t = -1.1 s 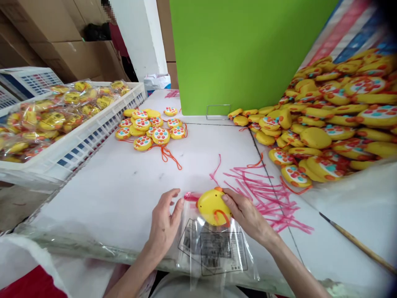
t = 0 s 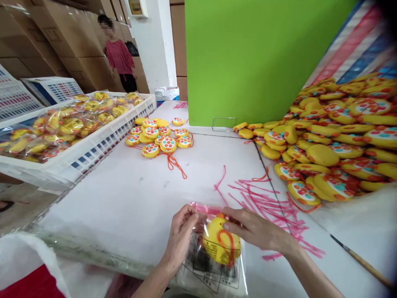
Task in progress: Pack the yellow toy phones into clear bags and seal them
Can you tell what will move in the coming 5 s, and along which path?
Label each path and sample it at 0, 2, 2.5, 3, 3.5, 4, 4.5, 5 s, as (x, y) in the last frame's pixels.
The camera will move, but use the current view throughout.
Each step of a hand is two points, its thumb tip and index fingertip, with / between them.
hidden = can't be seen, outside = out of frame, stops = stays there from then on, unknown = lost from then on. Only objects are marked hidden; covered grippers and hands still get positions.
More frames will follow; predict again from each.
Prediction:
yellow toy phone: (221, 241) (216, 253) (219, 249) (219, 248) (216, 256) (54, 114) hidden hidden
clear plastic bag: (214, 255) (211, 258) (214, 253) (213, 253) (214, 262) (48, 112) hidden hidden
yellow toy phone: (167, 144) (167, 144) (167, 144) (167, 144) (167, 144) (167, 144) (167, 144) (179, 165)
left hand: (200, 212)/(199, 219) (198, 215)/(198, 218) (199, 215)/(197, 218) (194, 215)/(193, 217) (190, 227)/(189, 228) (75, 141)/(52, 129) (172, 145)/(164, 138) (180, 157)/(182, 165)
right hand: (222, 222)/(220, 223) (293, 228)/(286, 215) (230, 219)/(227, 218) (232, 217)/(232, 219) (236, 226)/(230, 232) unknown

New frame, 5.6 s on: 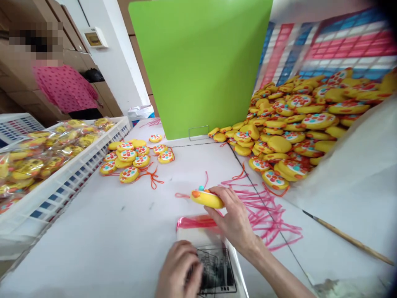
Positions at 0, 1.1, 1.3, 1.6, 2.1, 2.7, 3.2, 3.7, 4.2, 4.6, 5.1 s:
yellow toy phone: (207, 199) (204, 226) (200, 228) (203, 229) (204, 232) (202, 231) (202, 230) (202, 230) (203, 231) (202, 231) (199, 229)
wooden-handled craft knife: (347, 237) (347, 237) (329, 223) (307, 229) (238, 242) (230, 243) (231, 240) (232, 241) (235, 239) (234, 242) (331, 230)
left hand: (192, 257)/(194, 256) (207, 234)/(196, 219) (205, 231)/(194, 214) (205, 233)/(199, 220) (206, 236)/(199, 220) (205, 235)/(197, 219) (205, 235)/(197, 218) (205, 236)/(198, 219) (206, 236)/(197, 219) (206, 236)/(197, 219) (199, 235)/(187, 219)
right hand: (210, 204)/(208, 193) (258, 219)/(253, 213) (322, 222)/(318, 217) (295, 227)/(291, 222) (219, 232)/(220, 238) (215, 231)/(218, 241) (214, 229)/(216, 239) (215, 229)/(213, 232) (215, 230)/(216, 236) (214, 231)/(216, 238) (299, 213)/(298, 211)

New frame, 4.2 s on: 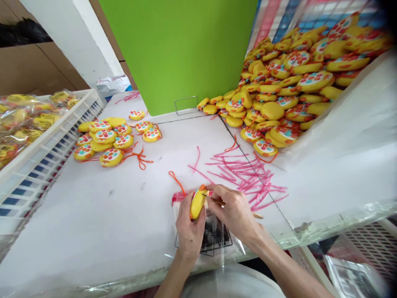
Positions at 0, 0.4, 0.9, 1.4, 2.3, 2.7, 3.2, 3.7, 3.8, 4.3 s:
yellow toy phone: (198, 203) (197, 203) (194, 202) (201, 205) (210, 192) (216, 199) (203, 194) (204, 203) (204, 204) (211, 246)
clear plastic bag: (211, 233) (211, 233) (211, 233) (211, 233) (211, 233) (211, 233) (212, 237) (211, 248) (212, 248) (206, 245)
wooden-handled craft knife: (232, 206) (231, 209) (313, 186) (312, 191) stops
left hand: (201, 207)/(192, 193) (202, 207)/(191, 192) (194, 207)/(181, 194) (197, 210)/(189, 191) (200, 212)/(203, 208) (194, 217)/(194, 201) (202, 217)/(202, 224) (171, 211)/(176, 213) (179, 211)/(182, 217) (184, 204)/(187, 210)
right hand: (210, 200)/(211, 205) (209, 202)/(212, 208) (286, 175)/(285, 174) (211, 207)/(201, 192) (219, 192)/(217, 186) (225, 199)/(220, 190) (211, 201)/(208, 187) (212, 203)/(207, 192) (212, 203)/(206, 192) (202, 216)/(215, 223)

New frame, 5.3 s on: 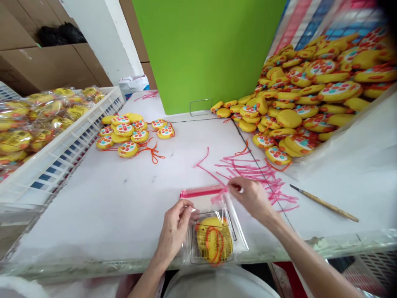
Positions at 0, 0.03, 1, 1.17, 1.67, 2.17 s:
yellow toy phone: (214, 239) (214, 237) (214, 233) (214, 231) (215, 231) hidden
pink adhesive backing strip: (218, 196) (226, 193) hidden hidden hidden hidden
left hand: (193, 207)/(195, 209) (192, 206)/(193, 209) (190, 206)/(190, 208) (186, 207)/(186, 208) (189, 216)/(182, 219) (121, 191)/(111, 177)
right hand: (233, 187)/(229, 188) (241, 185)/(238, 186) (222, 202)/(222, 202) (226, 201)/(224, 204) (234, 198)/(225, 202) (280, 196)/(272, 184)

